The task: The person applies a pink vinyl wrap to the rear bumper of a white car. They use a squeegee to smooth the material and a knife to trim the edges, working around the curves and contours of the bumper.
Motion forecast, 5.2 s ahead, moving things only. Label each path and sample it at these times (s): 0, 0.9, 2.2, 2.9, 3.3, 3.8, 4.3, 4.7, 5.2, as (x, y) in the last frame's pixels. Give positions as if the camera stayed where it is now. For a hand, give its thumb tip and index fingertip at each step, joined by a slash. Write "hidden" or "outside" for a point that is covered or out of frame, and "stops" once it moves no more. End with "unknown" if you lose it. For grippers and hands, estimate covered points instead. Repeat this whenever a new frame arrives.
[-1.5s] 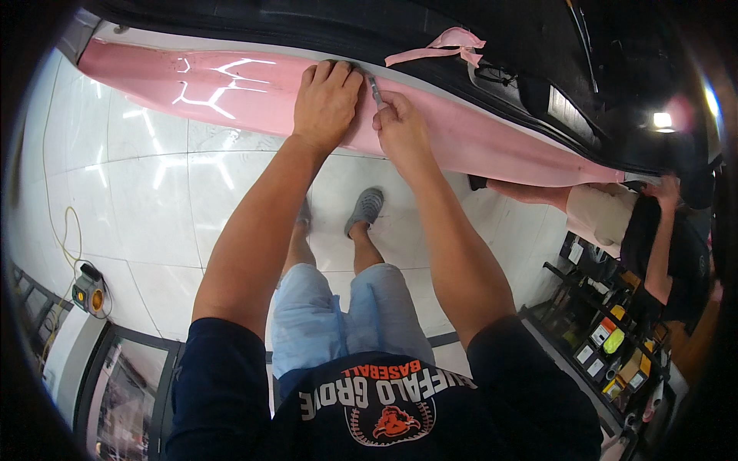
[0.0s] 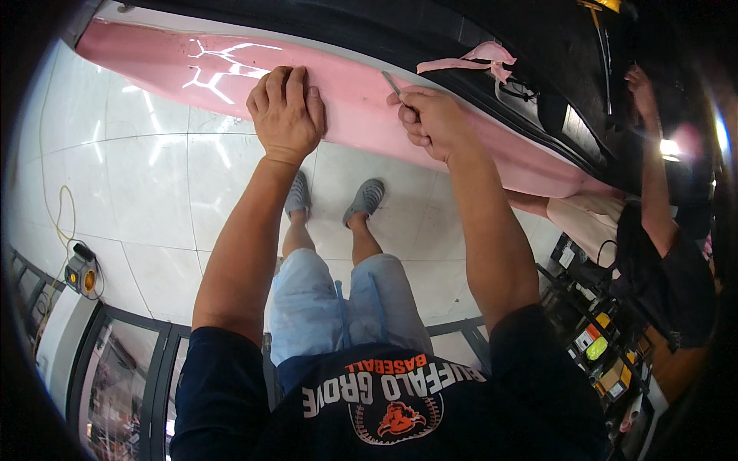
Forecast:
thin metal tucking tool with bent tip: (398, 92) (429, 109) (421, 86) (418, 83) (412, 83) (413, 82) (414, 82) (436, 75) (464, 68)
left hand: (314, 89)/(303, 66) (383, 112)/(383, 99) (401, 94)/(381, 78) (396, 89)/(384, 77) (397, 84)/(383, 72) (386, 93)/(376, 80) (396, 87)/(385, 74) (392, 91)/(385, 80) (385, 96)/(382, 75)
right hand: (405, 94)/(393, 104) (433, 121)/(424, 97) (432, 107)/(421, 87) (433, 106)/(421, 87) (430, 107)/(421, 87) (436, 99)/(419, 80) (431, 104)/(419, 85) (436, 101)/(421, 82) (482, 84)/(464, 60)

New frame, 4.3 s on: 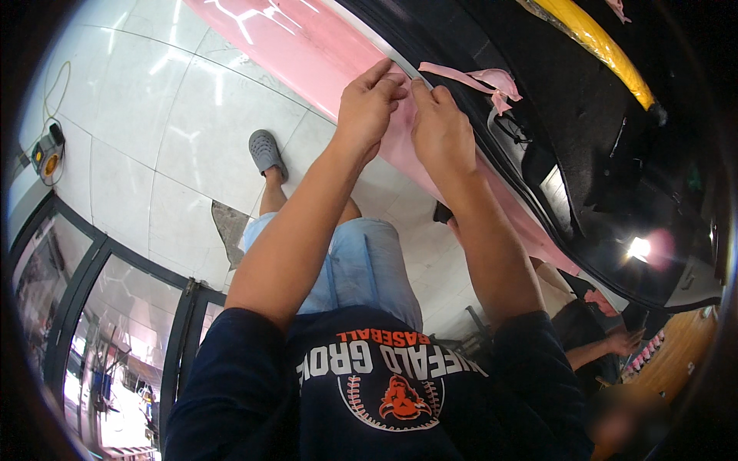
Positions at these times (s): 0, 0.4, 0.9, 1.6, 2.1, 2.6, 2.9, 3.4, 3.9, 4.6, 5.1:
thin metal tucking tool with bent tip: (415, 81) (439, 82) (469, 86) (422, 115) (420, 96) (396, 87) (300, 102) hidden hidden (398, 17) (392, 8)
left hand: (396, 78)/(392, 65) (390, 81)/(390, 70) (382, 84)/(388, 63) (361, 106)/(361, 93) (288, 145)/(288, 137) (216, 182)/(217, 174) (144, 181)/(148, 176) (115, 104)/(137, 103) (214, 59)/(225, 50) (385, 27)/(393, 14) (381, 13)/(391, 1)
right hand: (422, 108)/(419, 86) (428, 106)/(422, 84) (480, 108)/(472, 79) (431, 126)/(431, 108) (424, 115)/(417, 85) (397, 100)/(397, 78) (308, 109)/(312, 97) (166, 94)/(172, 70) (267, 185)/(272, 166) (415, 191)/(432, 166) (417, 189)/(435, 167)

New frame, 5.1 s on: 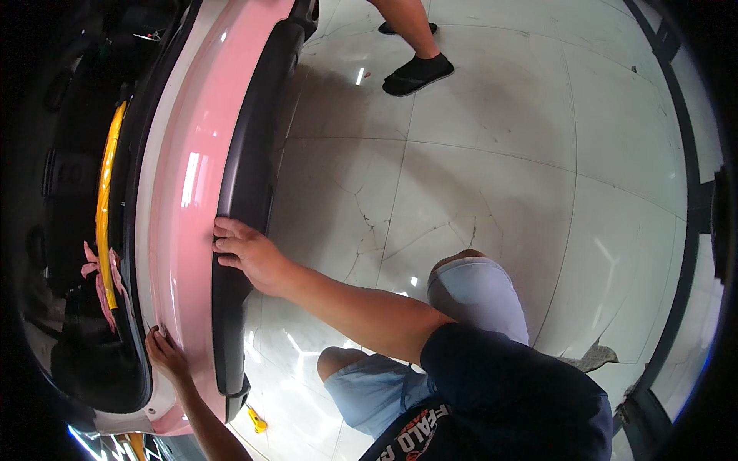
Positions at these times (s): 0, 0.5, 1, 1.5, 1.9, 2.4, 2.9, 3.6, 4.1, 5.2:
thin metal tucking tool with bent tip: (156, 327) (151, 322) (146, 319) (259, 342) (269, 370) (242, 350) (240, 361) (232, 363) stops
left hand: (158, 333)/(154, 329) (162, 327)/(156, 324) (157, 319)/(150, 316) (249, 354)/(231, 340) (226, 393)/(205, 384) (176, 353)/(164, 342) (180, 368)/(171, 357) stops
right hand: (219, 239)/(213, 222) (250, 207)/(241, 203) (227, 269)/(217, 269) (249, 337)/(256, 351) (260, 369)/(267, 375) (246, 354)/(249, 354) (244, 367)/(245, 364) (238, 371)/(243, 372) stops

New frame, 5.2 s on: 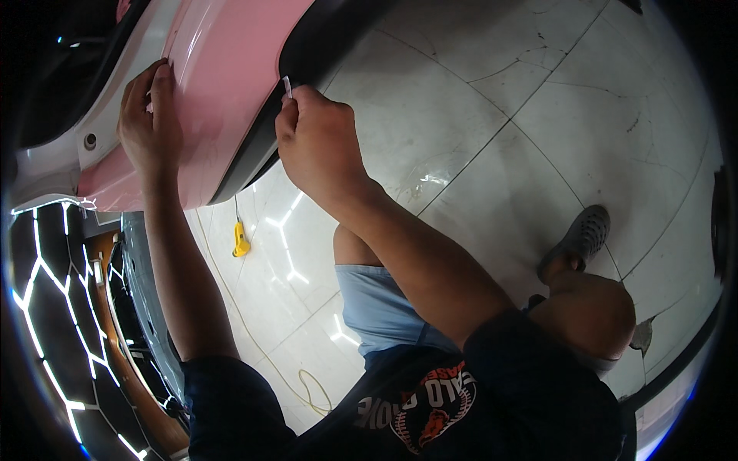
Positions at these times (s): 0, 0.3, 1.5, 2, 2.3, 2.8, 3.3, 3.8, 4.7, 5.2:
thin metal tucking tool with bent tip: (289, 95) (303, 94) (293, 91) (292, 93) (290, 95) (289, 87) (294, 93) (247, 168) (327, 100) (321, 91)
right hand: (285, 105)/(289, 112) (305, 105)/(306, 104) (292, 101)/(290, 105) (290, 108)/(291, 109) (291, 108)/(291, 109) (290, 104)/(293, 105) (294, 105)/(296, 115) (266, 173)/(256, 163) (343, 118)/(342, 106) (340, 123)/(336, 90)

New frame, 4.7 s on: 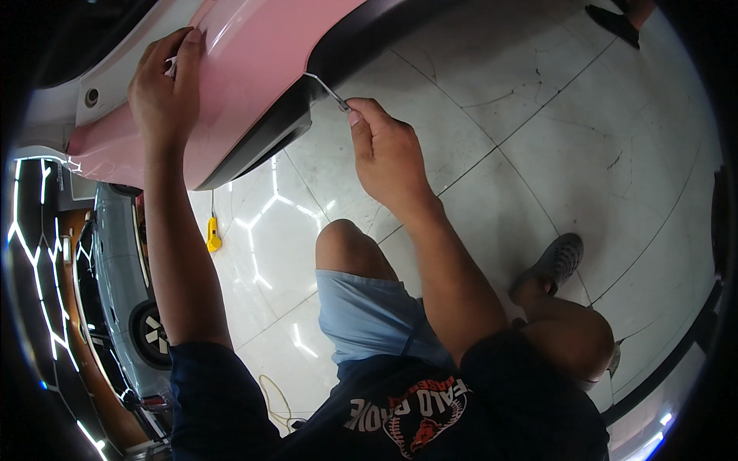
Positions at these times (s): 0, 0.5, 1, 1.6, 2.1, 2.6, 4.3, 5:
thin metal tucking tool with bent tip: (340, 101) (337, 91) (333, 94) (335, 97) (336, 95) (334, 97) outside outside
left hand: (193, 36)/(189, 31) (190, 35)/(187, 29) (190, 36)/(186, 29) (189, 36)/(185, 29) (190, 36)/(186, 29) (189, 36)/(184, 31) (264, 84)/(238, 66) (206, 166)/(206, 155)
right hand: (353, 121)/(353, 109) (348, 126)/(351, 93) (345, 122)/(344, 92) (345, 119)/(341, 96) (345, 123)/(344, 97) (344, 118)/(339, 99) outside outside

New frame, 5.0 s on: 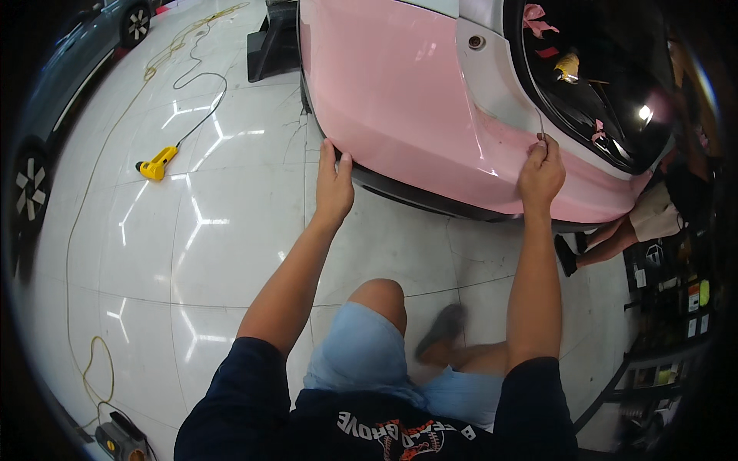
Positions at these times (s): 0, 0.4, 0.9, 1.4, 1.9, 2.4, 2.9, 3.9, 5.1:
thin metal tucking tool with bent tip: (542, 135) (537, 134) (528, 130) (529, 134) (528, 134) (527, 136) (537, 137) (552, 104) (397, 190)
left hand: (343, 153)/(332, 139) (348, 177)/(334, 157) (348, 163)/(355, 163) (355, 157)/(356, 163) (347, 178)/(349, 180) (347, 166)/(346, 166) (361, 166)/(362, 167) (376, 170)/(378, 166) (385, 184)/(385, 182)
right hand: (541, 145)/(540, 136) (534, 144)/(534, 134) (527, 143)/(527, 131) (528, 147)/(528, 135) (527, 146)/(528, 134) (529, 146)/(527, 134) (535, 144)/(532, 134) (550, 108)/(547, 98) (405, 200)/(397, 184)

